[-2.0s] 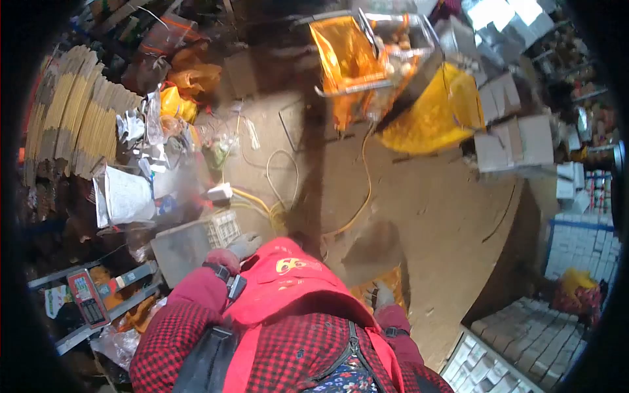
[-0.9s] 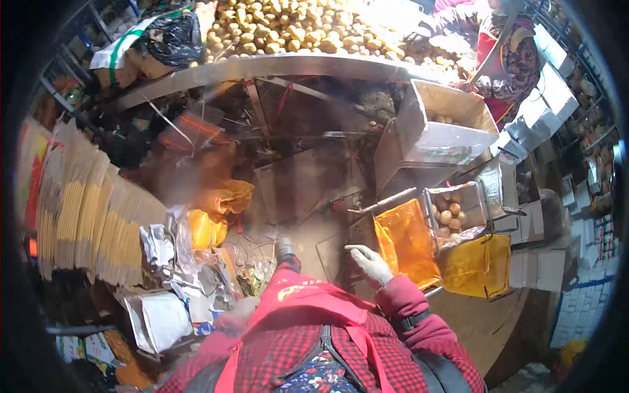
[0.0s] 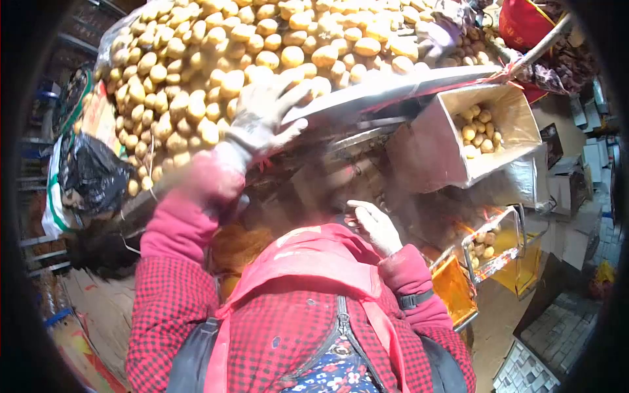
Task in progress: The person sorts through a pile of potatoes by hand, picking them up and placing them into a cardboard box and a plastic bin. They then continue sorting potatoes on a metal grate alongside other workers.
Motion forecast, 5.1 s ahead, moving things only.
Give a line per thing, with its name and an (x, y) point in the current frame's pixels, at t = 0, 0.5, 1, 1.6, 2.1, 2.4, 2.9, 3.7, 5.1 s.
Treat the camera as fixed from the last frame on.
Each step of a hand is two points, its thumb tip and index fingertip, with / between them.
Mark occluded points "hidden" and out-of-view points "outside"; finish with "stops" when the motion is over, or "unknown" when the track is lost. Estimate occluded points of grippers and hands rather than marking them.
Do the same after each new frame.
round yellow potato: hidden (311, 71) (325, 36) (416, 60) hidden hidden hidden (436, 50) hidden
large pale potato: hidden hidden hidden hidden hidden hidden (408, 3) (433, 30) (493, 130)
left hand: (297, 121)/(311, 87) (303, 87)/(310, 73) (315, 28)/(321, 21) (370, 18)/(380, 3) (399, 20)/(396, 13) outside outside outside outside
right hand: (358, 211)/(350, 205) (349, 100)/(339, 98) (337, 37)/(320, 40) (432, 44)/(408, 41) (438, 20)/(446, 23) (413, 38)/(420, 21) outside (444, 28)/(424, 30) (509, 126)/(495, 123)

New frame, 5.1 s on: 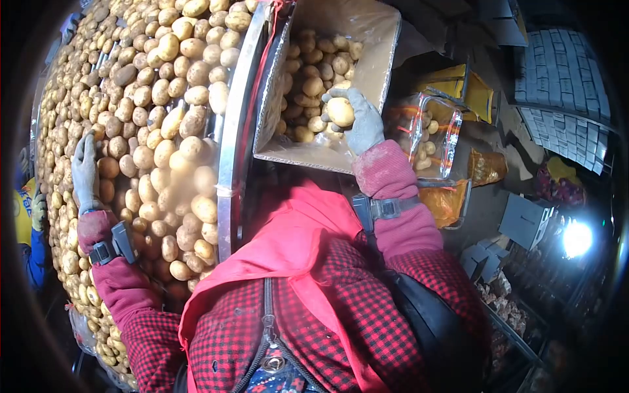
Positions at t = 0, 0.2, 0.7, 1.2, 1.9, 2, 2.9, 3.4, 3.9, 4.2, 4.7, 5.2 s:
left hand: (89, 140)/(91, 132) (89, 140)/(92, 132) (88, 139)/(90, 132) (88, 139)/(91, 130) (101, 132)/(98, 124) (115, 130)/(111, 119) (152, 230)/(123, 202) (136, 128)/(129, 110) (130, 204)/(99, 177) (151, 198)/(125, 162) (138, 149)/(142, 123) (129, 108)/(135, 78)
right hand: (352, 86)/(333, 93) (359, 86)/(335, 84) (349, 91)/(333, 85) (354, 99)/(337, 96) (377, 73)/(361, 65) (362, 70)/(346, 62) (165, 174)/(141, 157) (167, 164)/(146, 132) (163, 132)/(138, 108) (157, 162)/(128, 137) (160, 142)/(130, 113) (143, 107)/(118, 73)

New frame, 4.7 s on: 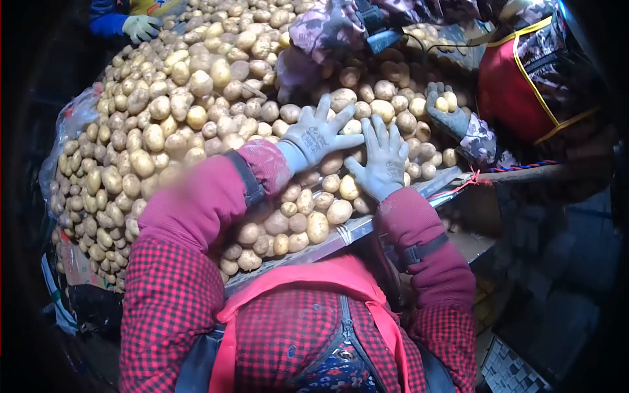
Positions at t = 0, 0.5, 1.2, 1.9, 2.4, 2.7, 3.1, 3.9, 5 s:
oval tan potato: hidden hidden hidden hidden hidden (352, 109) (349, 120) (408, 214) hidden
left hand: (334, 140)/(360, 135) (354, 103)/(380, 97) (368, 86)/(361, 76) (327, 162)/(342, 133) (367, 91)/(370, 66) (352, 102)/(358, 81) (346, 135)/(350, 107) (394, 208)/(399, 196) (369, 237)/(390, 233)
right hand: (351, 160)/(365, 120) (362, 121)/(385, 81) (387, 84)/(404, 63) (370, 161)/(381, 138) (373, 162)/(380, 145) (373, 162)/(380, 144) (373, 163)/(380, 146) (400, 219)/(415, 196) (429, 335)/(433, 334)

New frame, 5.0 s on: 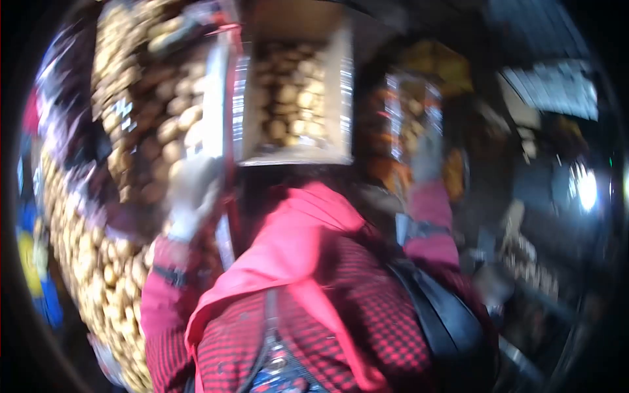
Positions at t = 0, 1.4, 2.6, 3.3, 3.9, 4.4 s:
left hand: (213, 183)/(215, 159) (207, 177)/(213, 162) (116, 193)/(106, 181) (110, 147)/(100, 138) (128, 177)/(119, 159) (93, 160)/(83, 154)
right hand: (426, 142)/(429, 135) (412, 194)/(411, 190) (134, 75)/(134, 75) (130, 105)/(123, 122) (132, 105)/(123, 112) (129, 107)/(120, 110)

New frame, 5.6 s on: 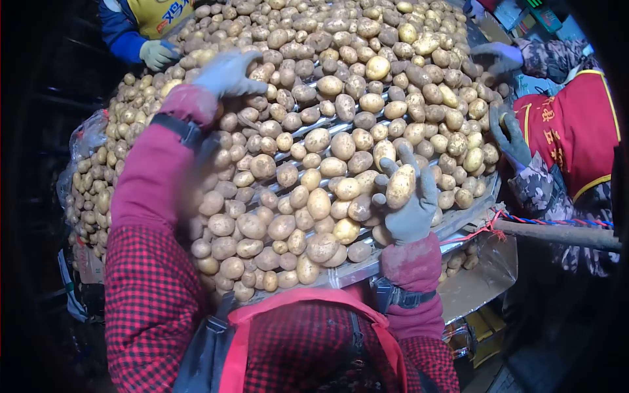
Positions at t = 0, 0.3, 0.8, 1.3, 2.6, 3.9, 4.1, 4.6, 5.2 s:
long speckled potato: (400, 186) (401, 185) (399, 200) (366, 233) (374, 227) (359, 226) (356, 226) (356, 225) (363, 225)
large lumpy potato: hidden hidden hidden hidden (282, 219) (282, 219) (282, 219) (282, 219) (288, 251)
left hand: (262, 88)/(258, 53) (273, 95)/(257, 69) (304, 163)/(292, 135) (285, 183)/(278, 136) (219, 79)/(219, 68) (245, 160)/(239, 125) (235, 127)/(228, 98) (283, 178)/(285, 147) (268, 266)/(280, 244)
right hand: (432, 172)/(403, 148) (432, 172)/(401, 150) (422, 176)/(393, 167) (384, 193)/(349, 172) (395, 187)/(360, 164) (387, 190)/(345, 168) (382, 187)/(340, 168) (381, 188)/(338, 168) (387, 187)/(346, 167)

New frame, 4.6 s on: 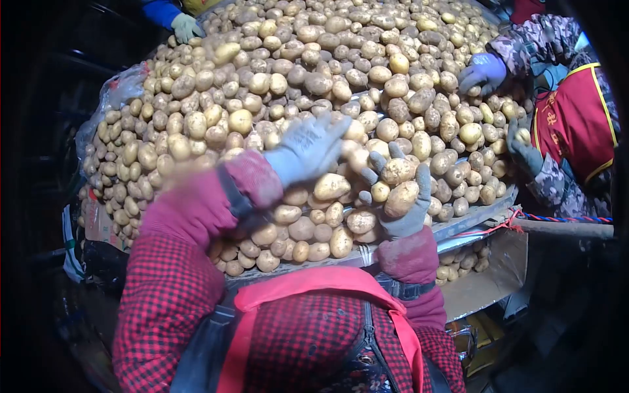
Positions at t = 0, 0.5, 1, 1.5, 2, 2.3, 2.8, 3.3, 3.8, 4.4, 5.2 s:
long speckled potato: (401, 198) (406, 200) (405, 200) (405, 199) (403, 202) (401, 201) (403, 201) (401, 203) (414, 204) stops
dirt-patched potato: (398, 171) (402, 172) (402, 172) (402, 170) (400, 172) (396, 174) (401, 172) (397, 173) (415, 175) stops
small yellow potato: (380, 192) (385, 193) (385, 192) (385, 191) (383, 194) (380, 195) (382, 193) (379, 196) (393, 193) stops
small speckled potato: hidden hidden hidden hidden (273, 148) (371, 161) (374, 168) (369, 172) (389, 169) stops
oblong pale potato: hidden hidden hidden hidden hidden hidden (266, 104) (344, 118) (404, 149) (404, 148) (409, 148)
large lumpy potato: (331, 187) (330, 219) stops
left hand: (337, 148)/(342, 120) (314, 228)/(333, 205) (262, 89)/(261, 66) (255, 101)/(257, 80) (283, 157)/(276, 134) (350, 156)/(352, 119) (273, 112)/(269, 95) (353, 128)/(354, 106) (330, 141)/(349, 112) (283, 134)/(297, 112) (357, 169)/(352, 135)
right hand: (427, 167)/(390, 145) (431, 168)/(397, 145) (430, 167)/(396, 145) (430, 165)/(396, 144) (429, 166)/(393, 143) (432, 169)/(391, 146) (432, 167)/(392, 145) (432, 164)/(388, 141) (443, 168)/(408, 151) (442, 159)/(405, 139) (447, 171)/(410, 148)

